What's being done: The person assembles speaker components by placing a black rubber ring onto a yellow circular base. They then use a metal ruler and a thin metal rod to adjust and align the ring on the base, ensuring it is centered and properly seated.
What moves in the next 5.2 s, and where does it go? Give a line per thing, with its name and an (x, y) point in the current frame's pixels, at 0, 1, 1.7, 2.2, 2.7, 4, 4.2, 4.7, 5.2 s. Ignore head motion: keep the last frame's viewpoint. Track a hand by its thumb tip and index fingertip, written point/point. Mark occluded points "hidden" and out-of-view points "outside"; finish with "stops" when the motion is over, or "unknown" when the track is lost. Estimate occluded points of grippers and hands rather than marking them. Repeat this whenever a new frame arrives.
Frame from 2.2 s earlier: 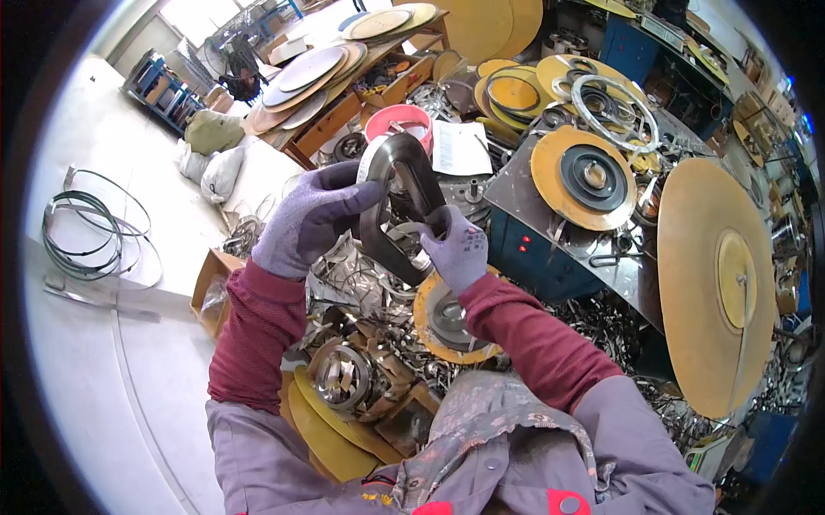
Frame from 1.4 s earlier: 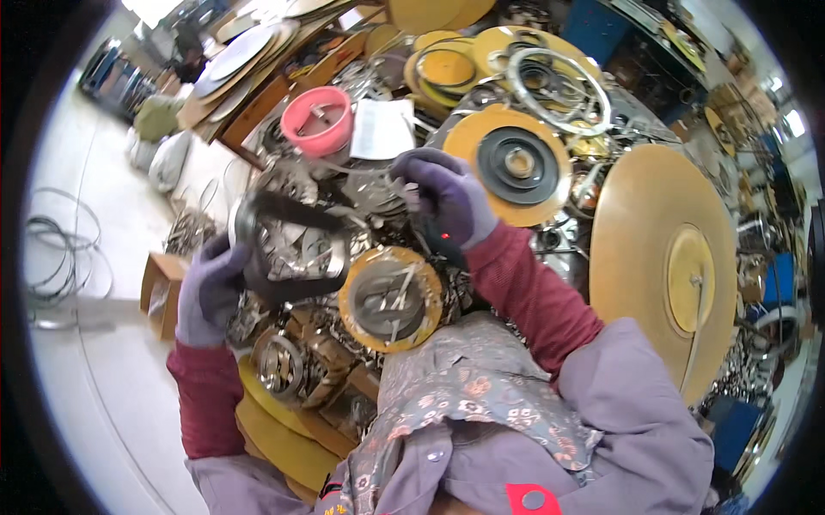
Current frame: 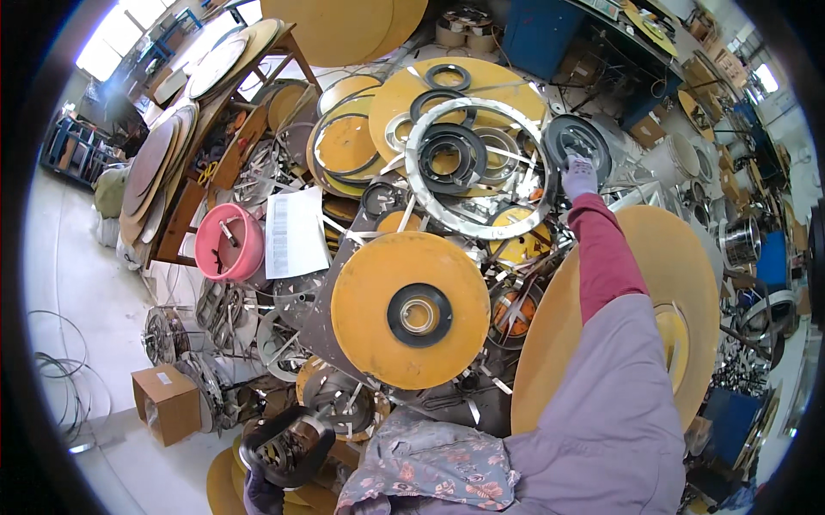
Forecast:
dark metal strip coil: (289, 445) (291, 450) (248, 352) (401, 285) (400, 291) (415, 316) (413, 324) (410, 298) (413, 302)
medium black ring: (447, 158) (460, 150) (418, 313) stops
left hand: (256, 468)/(261, 456) (260, 474)/(263, 462) (215, 397)/(220, 338) (383, 331)/(405, 282) (371, 354)/(385, 333) (395, 384)/(412, 368) (387, 377)/(404, 360) (364, 293)/(353, 272) (383, 271)/(394, 249)
right hand: (563, 169)/(566, 162) (487, 158)/(468, 146) (453, 359)/(434, 347) (529, 285)/(513, 224) (477, 305)/(452, 298) (461, 381)/(434, 366) (482, 337)/(465, 321) (408, 250)/(394, 235) (426, 261)/(414, 237)

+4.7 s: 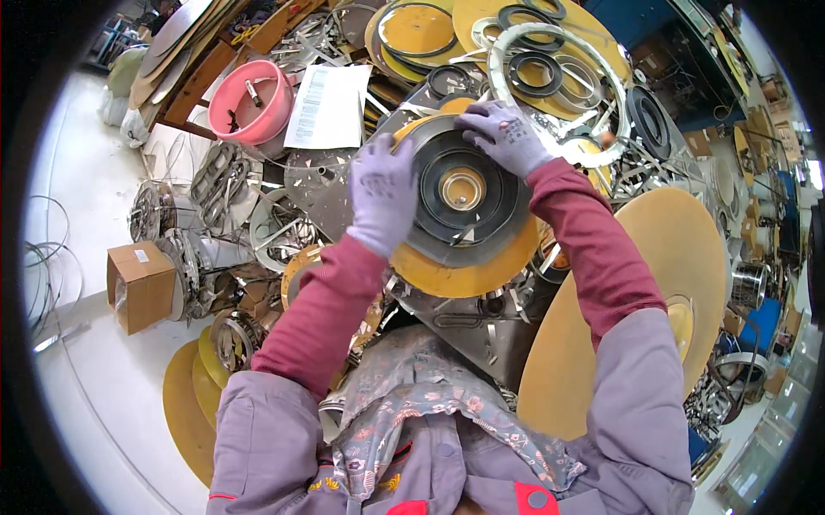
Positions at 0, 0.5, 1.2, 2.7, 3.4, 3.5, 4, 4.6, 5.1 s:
dark metal strip coil: (462, 191) (463, 197) (460, 196) (458, 189) (464, 216) (466, 216) (464, 216) (468, 214) (459, 207)
medium black ring: (463, 191) (463, 191) (463, 191) (463, 191) (463, 191) (463, 191) (463, 191) (467, 213) (461, 204)
small yellow turntable with black hub: (462, 189) (462, 189) (462, 189) (462, 189) (462, 189) (462, 189) (462, 189) (465, 212) (460, 205)
left hand: (412, 169)/(407, 142) (437, 154)/(459, 133) (428, 154)/(438, 134) (453, 262)/(470, 240) (438, 275)/(457, 265) (432, 278)/(453, 267) (457, 317)/(464, 267) (413, 212)/(423, 173) (478, 271)/(485, 256)
right hand: (472, 139)/(461, 119) (490, 157)/(487, 126) (453, 149)/(452, 115) (513, 236)/(497, 227) (512, 272)/(485, 261) (512, 273)/(484, 263) (494, 308)/(489, 255) (519, 233)/(540, 203) (515, 247)/(501, 242)

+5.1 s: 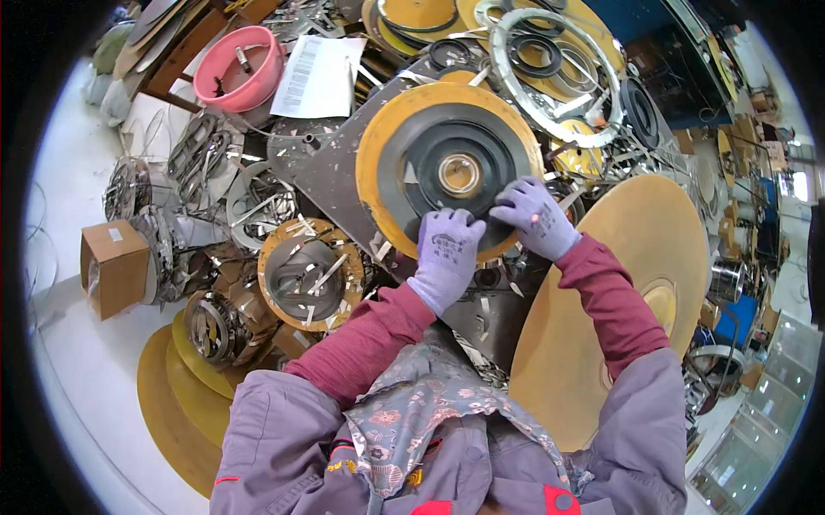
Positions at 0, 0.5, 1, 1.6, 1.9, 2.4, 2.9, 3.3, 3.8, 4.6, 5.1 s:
left hand: (473, 243)/(480, 227) (473, 287)/(475, 237) (422, 177)/(399, 137) (426, 176)/(406, 134) (419, 169)/(408, 132) (405, 150)/(397, 132) (410, 137)/(405, 137) (414, 134)/(410, 131) (366, 222)/(360, 219) (385, 156)/(374, 136) (464, 103)/(463, 104)
right hand: (511, 220)/(497, 213) (498, 274)/(494, 225) (452, 122)/(436, 109) (444, 110)/(431, 111) (443, 109)/(431, 104) (437, 116)/(420, 104) (433, 116)/(419, 110) (428, 112)/(418, 105) (606, 145)/(586, 130) (594, 268)/(579, 266) (688, 464)/(686, 470)

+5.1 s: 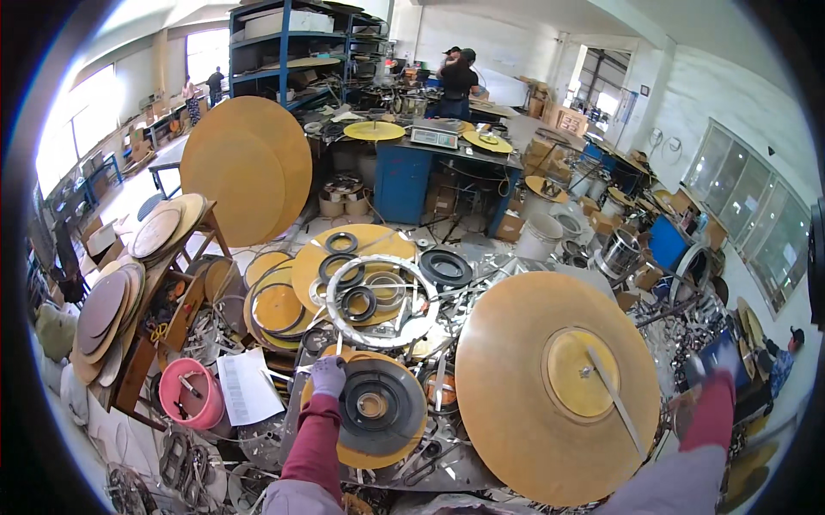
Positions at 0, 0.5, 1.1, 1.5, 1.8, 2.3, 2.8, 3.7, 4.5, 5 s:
dark metal strip coil: (374, 406) (354, 415) (368, 407) stops
medium black ring: (371, 406) (351, 413) (363, 405) stops
small yellow turntable with black hub: (370, 406) (351, 412) (362, 405) stops
large tan turntable with yellow center: (583, 372) (583, 372) (582, 372) (533, 398) (529, 395) (581, 371) (579, 371) (575, 374) (581, 369) (570, 374)
steel ruler: (616, 402) (603, 398) (619, 409) (680, 420) (712, 404) (674, 334) (637, 368) (625, 262) (627, 265) (586, 333)
left hand: (340, 363)/(340, 363) (401, 385)/(390, 381) (452, 327)/(443, 329) (583, 303)/(580, 305) (644, 403)/(651, 388) (533, 447)/(524, 426) (508, 416)/(501, 394) (539, 470)/(530, 450) (474, 365)/(473, 344) (533, 374)/(517, 360)
right hand: (720, 346)/(726, 347) (631, 445)/(639, 442) (643, 436)/(648, 422) (663, 464)/(663, 461) (705, 422)/(701, 418) (647, 333)/(642, 330) (600, 418)/(591, 418) (596, 290)/(596, 290) (599, 296)/(599, 298) (633, 421)/(632, 421)

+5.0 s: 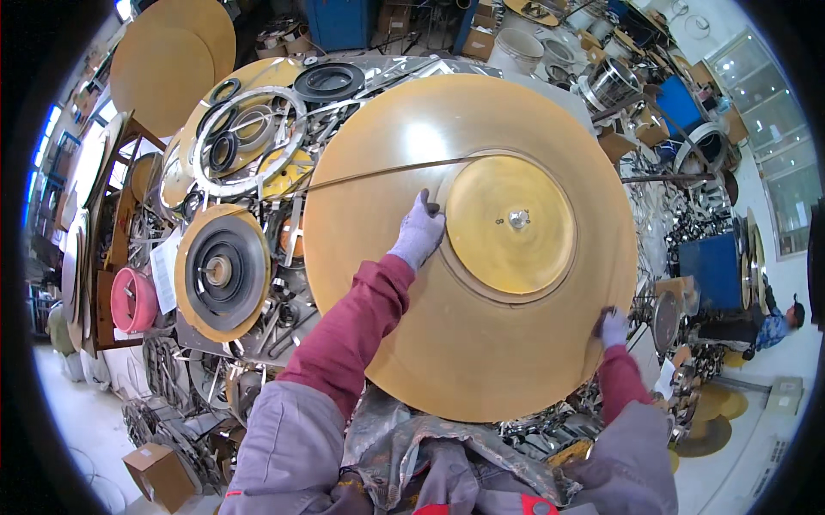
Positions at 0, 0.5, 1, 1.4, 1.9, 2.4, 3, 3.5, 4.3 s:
steel ruler: (526, 171) (412, 276) (345, 292) (573, 236) (420, 273) (310, 321) (304, 329) (384, 255) (509, 211)
thin metal rod: hidden (293, 326) (293, 326) (293, 326) (305, 319) (292, 369) (228, 399) (212, 359) (213, 350)
left hand: (441, 216)/(424, 193) (357, 364)/(350, 325) (305, 389)/(290, 363) (383, 346)/(381, 313) (294, 347)/(292, 332) (289, 394)/(285, 379) (251, 458)/(248, 451) (239, 407)/(230, 395) (238, 404)/(235, 402)
right hand: (608, 311)/(608, 311) (423, 343)/(423, 322) (427, 351)/(423, 327) (571, 293)/(581, 280) (466, 340)/(467, 314) (390, 369)/(378, 340) (383, 367)/(373, 341) (447, 329)/(450, 303) (525, 269)/(535, 255)

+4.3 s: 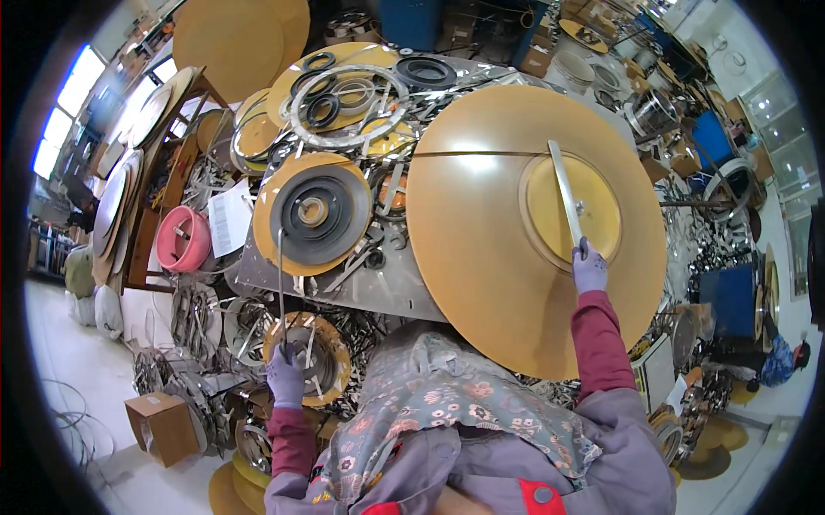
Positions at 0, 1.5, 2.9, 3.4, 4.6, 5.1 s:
steel ruler: (567, 201) (379, 290) (379, 291) (339, 290) (355, 245) (589, 281)
thin metal rod: (281, 290) (293, 286) (294, 303) stops
metal scissors: hidden hidden (378, 262) (361, 365) (352, 345) (366, 272)
left hand: (293, 350)/(288, 349) (320, 314)/(290, 296) (398, 267)/(388, 259) (357, 376)/(352, 370) (360, 359)/(349, 353) (372, 278)/(367, 267)
right hand: (577, 249)/(585, 240) (452, 345)/(445, 315) (457, 338)/(445, 310) (437, 347)/(428, 318) (418, 314)/(413, 304) (580, 341)/(586, 325)

